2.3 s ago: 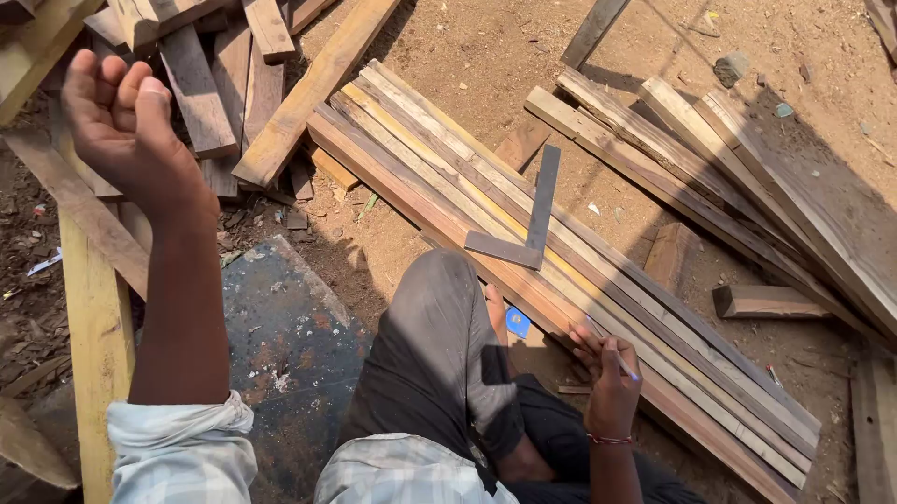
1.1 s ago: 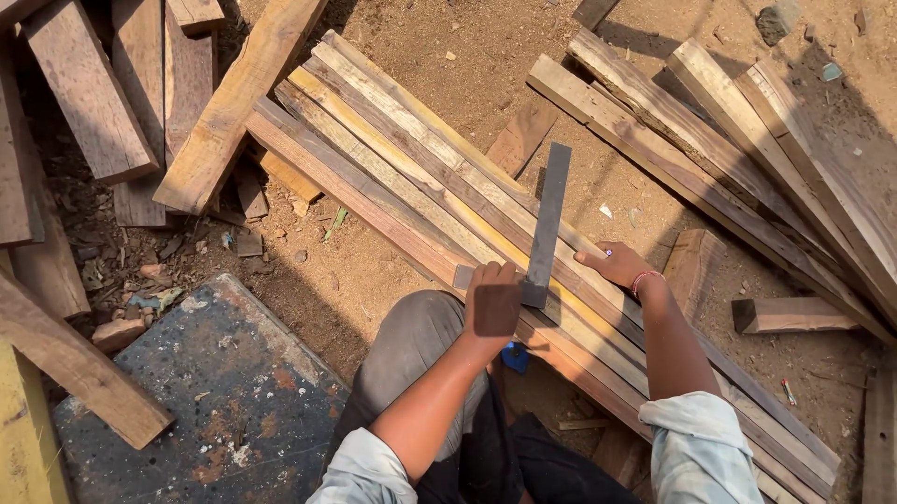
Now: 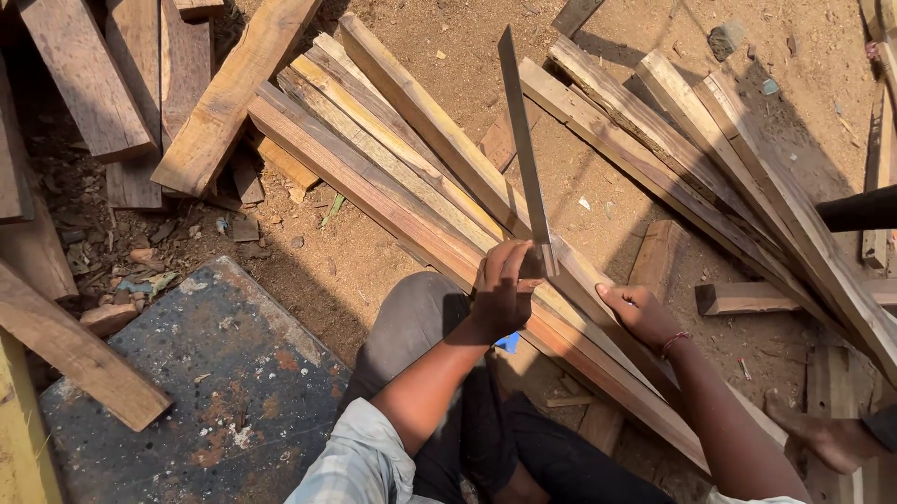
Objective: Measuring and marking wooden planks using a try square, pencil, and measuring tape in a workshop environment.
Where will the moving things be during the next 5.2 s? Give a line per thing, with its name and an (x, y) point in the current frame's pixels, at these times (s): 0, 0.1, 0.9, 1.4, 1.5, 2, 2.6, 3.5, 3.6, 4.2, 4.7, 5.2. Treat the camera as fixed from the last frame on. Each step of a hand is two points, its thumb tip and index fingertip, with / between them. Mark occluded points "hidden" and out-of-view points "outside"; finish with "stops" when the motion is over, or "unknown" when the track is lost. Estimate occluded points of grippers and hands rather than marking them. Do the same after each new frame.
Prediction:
metal try square: (533, 189) (495, 171) (396, 205) (346, 266) (343, 264) (369, 275) (354, 269) (630, 356) (675, 390) (796, 467) (733, 385) (685, 358)
ballpoint pen with blue ends: hidden hidden hidden hidden outside hidden hidden (758, 437) (756, 439) (695, 411) (722, 425) (718, 404)
long brown wooden plank: (561, 259) (573, 271) (737, 336) outside (847, 411) (525, 326) (509, 280) (507, 256) (511, 262) (514, 264) (514, 256) (526, 259)
left hand: (531, 273)/(529, 245) (521, 266)/(510, 236) (473, 250)/(443, 237) (425, 310)/(387, 306) (425, 306)/(378, 300) (442, 272)/(382, 268) (408, 298)/(363, 309) (533, 357)/(537, 324) (557, 403)/(567, 363) outside/(653, 429) (597, 394)/(648, 386) (581, 380)/(618, 372)
right hand: (597, 298)/(615, 310) (602, 326)/(615, 327) unknown

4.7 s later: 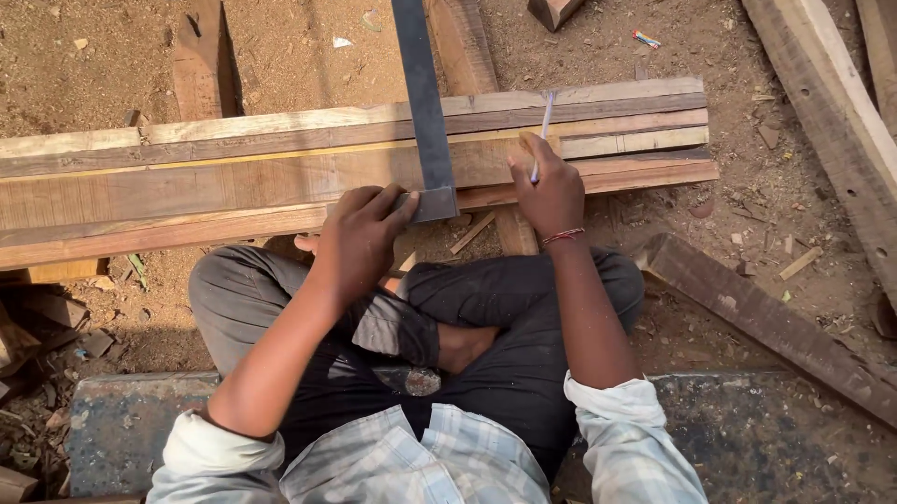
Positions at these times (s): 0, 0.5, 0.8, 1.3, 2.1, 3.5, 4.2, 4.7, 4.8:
ballpoint pen with blue ends: (542, 137) (539, 117) (538, 112) (539, 114) (478, 163) (512, 175) (512, 165) (477, 179) (483, 220)
long brown wooden plank: (238, 186) (266, 176) (280, 180) (297, 183) (281, 191) stops
left hand: (388, 233)/(411, 189) (406, 218)/(418, 186) (400, 220)/(419, 180) (401, 215)/(419, 182) (393, 230)/(416, 192) stops
right hand: (510, 158)/(524, 134) (508, 139)/(521, 117) (505, 132)/(518, 113) (506, 134)/(519, 116) (477, 158)/(475, 153) (512, 168)/(506, 168) (512, 158)/(505, 158) (473, 175)/(468, 170) (475, 216)/(475, 216)

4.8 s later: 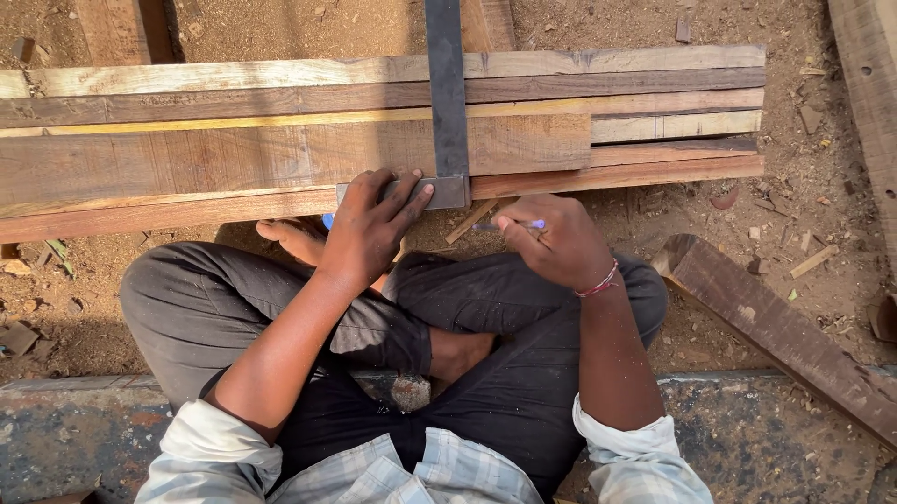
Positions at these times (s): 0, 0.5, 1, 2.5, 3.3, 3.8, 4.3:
metal try square: (448, 115) (378, 113) (283, 57) (380, 111) (373, 114) (343, 94) (343, 95)
ballpoint pen with blue ends: (510, 225) (565, 137) (364, 114) (514, 77) (533, 83) (539, 100) (536, 94)
long brown wooden plank: (258, 157) (258, 157) (218, 167) (651, 125) (647, 122) (641, 115) (636, 110)
left hand: (395, 219)/(427, 185) (351, 213)/(353, 173) (274, 194)/(261, 146) (336, 233)/(362, 190) (336, 240)/(364, 184) (325, 220)/(343, 162) (326, 212)/(342, 158)
right hand: (501, 222)/(500, 218) (532, 156)/(540, 130) (354, 219)/(356, 138) (499, 165)/(508, 93) (536, 166)/(528, 98) (538, 154)/(529, 104) (533, 137)/(521, 100)

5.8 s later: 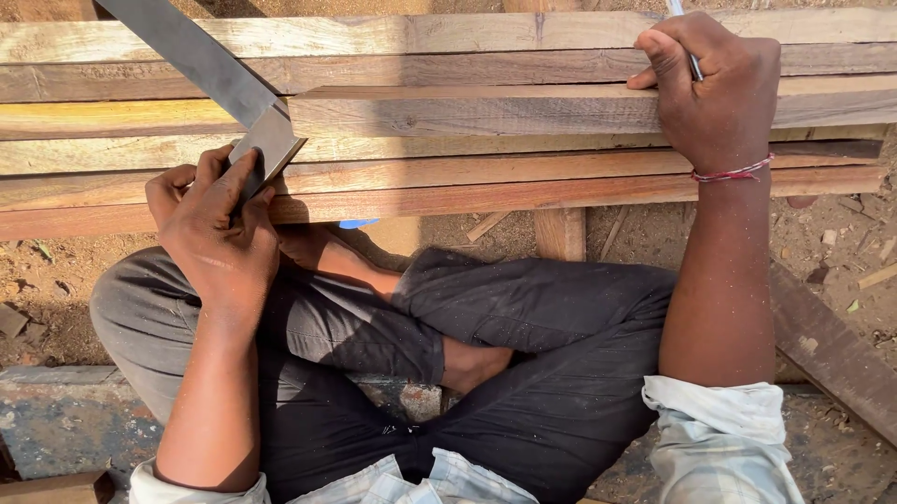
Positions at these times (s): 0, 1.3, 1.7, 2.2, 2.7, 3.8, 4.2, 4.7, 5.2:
metal try square: (231, 81) (198, 83) stops
ballpoint pen with blue ends: (684, 35) (691, 11) (685, 6) (682, 11) (670, 7) (529, 98) (530, 67) (689, 40) (679, 34)
long brown wooden plank: (659, 109) (717, 116) (733, 124) (746, 136) (712, 115) (736, 120) stops
blue and white tape measure: (359, 223) (359, 223) (377, 221) (422, 262) (465, 259) (485, 207) (473, 172) (649, 135) (650, 123)
left hand: (250, 214)/(250, 162) (382, 258)/(367, 205) (376, 242)/(374, 199) (417, 275)/(400, 230) (448, 256)/(450, 232) (455, 181)/(478, 137) (385, 135)/(391, 146) (316, 127)/(301, 140) (557, 199)/(589, 133)
right hand: (649, 34)/(645, 47) (662, 42)/(665, 52) (659, 44)/(660, 54) (640, 76)/(655, 68) (618, 84)/(641, 70) (503, 205)/(504, 133) (523, 169)/(496, 104) (667, 130)/(651, 69) (662, 138)/(644, 78)

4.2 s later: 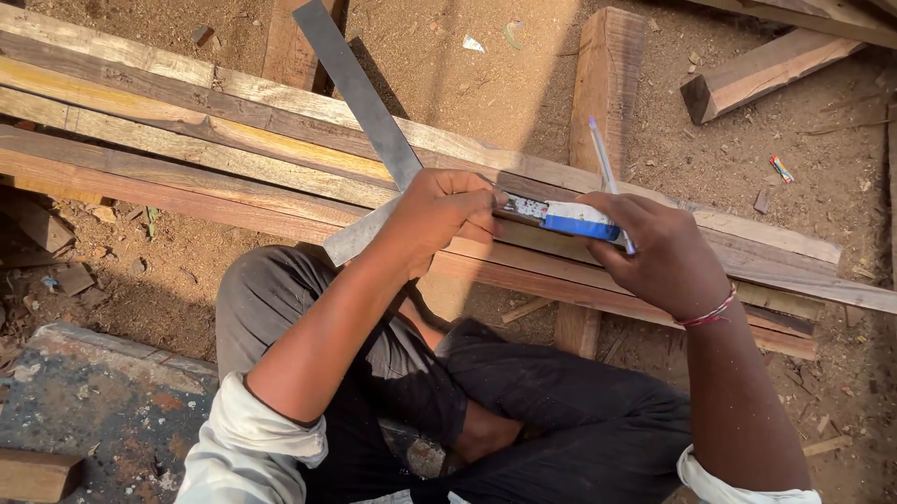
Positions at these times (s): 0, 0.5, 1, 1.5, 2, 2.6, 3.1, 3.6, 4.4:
ballpoint pen with blue ends: (610, 182) (703, 201) (697, 195) (713, 190) (644, 229) (642, 193) (630, 192) (628, 193) (698, 230)
blue and white tape measure: (579, 221) (677, 237) (675, 237) (675, 239) (699, 238) (701, 241) (697, 242) (696, 243) (683, 243)
left hand: (503, 196)/(497, 206) (446, 181)/(429, 187) (598, 280)/(632, 238) (615, 282)/(632, 243) (620, 285)/(637, 251) (620, 277)/(629, 248) (621, 280)/(627, 252) (619, 280)/(628, 251) (621, 280)/(634, 245)
right hand: (587, 245)/(582, 197) (682, 254)/(676, 212) (679, 258)/(671, 215) (663, 265)/(679, 202) (621, 207)/(625, 208) (591, 201)/(590, 195) (585, 205)/(588, 204) (582, 207)/(585, 205) (672, 221)/(693, 197)

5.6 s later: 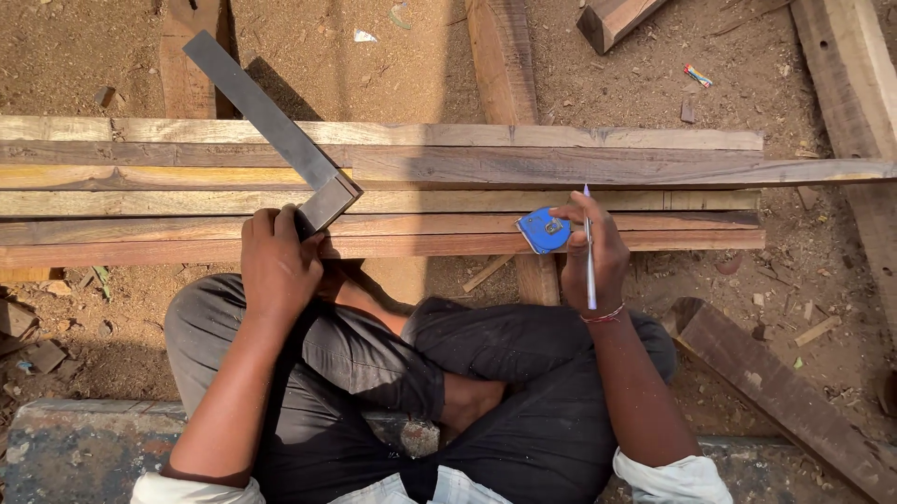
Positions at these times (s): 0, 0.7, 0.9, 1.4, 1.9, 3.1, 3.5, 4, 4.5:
ballpoint pen with blue ends: (589, 248) (545, 164) (544, 166) (545, 172) (543, 164) (551, 161) (549, 175) (564, 182) (561, 268)
long brown wooden plank: (645, 168) (630, 175) (634, 178) (638, 180) (639, 177) (636, 178) (637, 179) (643, 186) (674, 197)
left hand: (316, 240)/(292, 206) (385, 178)/(359, 134) (392, 117)/(385, 114) (406, 116)/(382, 117) (404, 120)/(381, 124) (405, 125)/(383, 126) (405, 126)/(383, 125) (407, 141)/(392, 140) (428, 144)/(398, 159)
right hand: (559, 225)/(565, 207) (498, 168)/(499, 159) (498, 170)/(499, 163) (499, 180)/(498, 170) (498, 169)/(497, 161) (507, 164)/(508, 158) (510, 183)/(506, 175) (524, 165)/(512, 152) (519, 258)/(564, 244)

